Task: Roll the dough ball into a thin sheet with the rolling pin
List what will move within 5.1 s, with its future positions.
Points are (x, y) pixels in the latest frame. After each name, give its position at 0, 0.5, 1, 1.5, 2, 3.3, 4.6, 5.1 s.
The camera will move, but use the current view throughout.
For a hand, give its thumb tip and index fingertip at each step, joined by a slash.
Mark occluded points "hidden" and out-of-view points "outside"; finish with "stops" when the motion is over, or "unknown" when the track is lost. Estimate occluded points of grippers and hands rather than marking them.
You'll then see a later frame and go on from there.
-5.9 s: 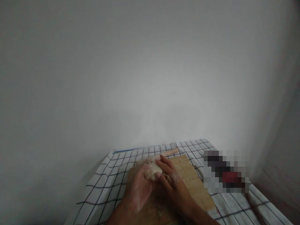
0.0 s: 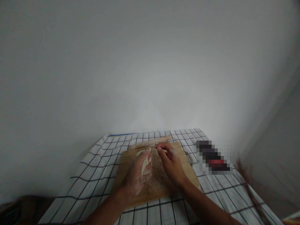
pale dough ball: hidden hidden (170, 154) (140, 151) hidden (159, 155) (149, 158) (168, 150)
right hand: (160, 149)/(157, 149) (152, 159)/(151, 146) (173, 135)/(167, 149) (161, 143)/(149, 147) (158, 147)/(154, 154) (167, 139)/(157, 149) (148, 165)/(146, 150) (166, 144)/(166, 142)

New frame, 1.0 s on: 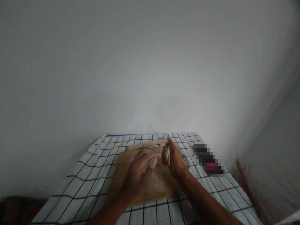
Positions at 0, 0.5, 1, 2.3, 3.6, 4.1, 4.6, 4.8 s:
pale dough ball: (168, 156) (139, 151) hidden (158, 156) (148, 159) (166, 151) (165, 160) (142, 152)
left hand: (158, 162)/(162, 159) (147, 148)/(146, 144) unknown
right hand: (172, 137)/(165, 150) (160, 144)/(148, 147) (157, 147)/(153, 155) (166, 140)/(156, 149) (147, 165)/(145, 150) (165, 145)/(164, 144) (167, 139)/(162, 152) (166, 141)/(149, 149)

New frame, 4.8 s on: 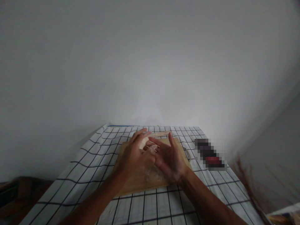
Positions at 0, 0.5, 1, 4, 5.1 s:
pale dough ball: (144, 143) (142, 153) (146, 147) (153, 145) (148, 152)
left hand: (153, 145)/(153, 136) (148, 139)/(147, 142) (146, 137)/(150, 141) (160, 157)/(157, 138) (147, 142)/(148, 140)
right hand: (169, 134)/(151, 141) (161, 139)/(158, 144) (159, 142)/(157, 144) (170, 136)/(150, 145) (151, 153)/(152, 138)

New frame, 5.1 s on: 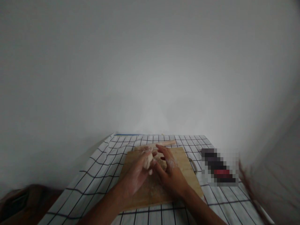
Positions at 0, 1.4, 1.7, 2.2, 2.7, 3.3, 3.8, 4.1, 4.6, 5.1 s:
pale dough ball: (153, 161) (151, 157) (150, 162) (149, 164) (150, 166) (157, 160) (156, 152) (158, 155) stops
left hand: (151, 151)/(153, 149) (147, 146)/(152, 150) (150, 149)/(150, 151) (151, 149)/(151, 147) (154, 153)/(156, 153) (160, 159)/(162, 153) (155, 152)/(157, 146) (154, 150)/(158, 146) (151, 149)/(156, 149) (153, 151)/(158, 147)
right hand: (156, 162)/(156, 147) (162, 157)/(158, 149) (161, 158)/(156, 151) (160, 159)/(155, 153) (146, 180)/(150, 151) (153, 169)/(157, 147) (156, 163)/(161, 146) (154, 163)/(157, 149) (155, 166)/(156, 151) (156, 159)/(152, 161)

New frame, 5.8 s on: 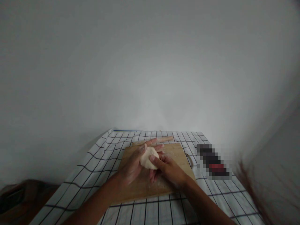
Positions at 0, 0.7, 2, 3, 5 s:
pale dough ball: (150, 158) (148, 157) (151, 162) (143, 166) (161, 159)
left hand: (147, 144)/(158, 145) (146, 144)/(154, 147) (152, 146)/(161, 153) (144, 143)/(145, 152) (163, 146)/(167, 148)
right hand: (152, 155)/(149, 174) (151, 156)/(144, 175) (155, 152)/(147, 161) (142, 167)/(135, 174) (167, 146)/(166, 134)

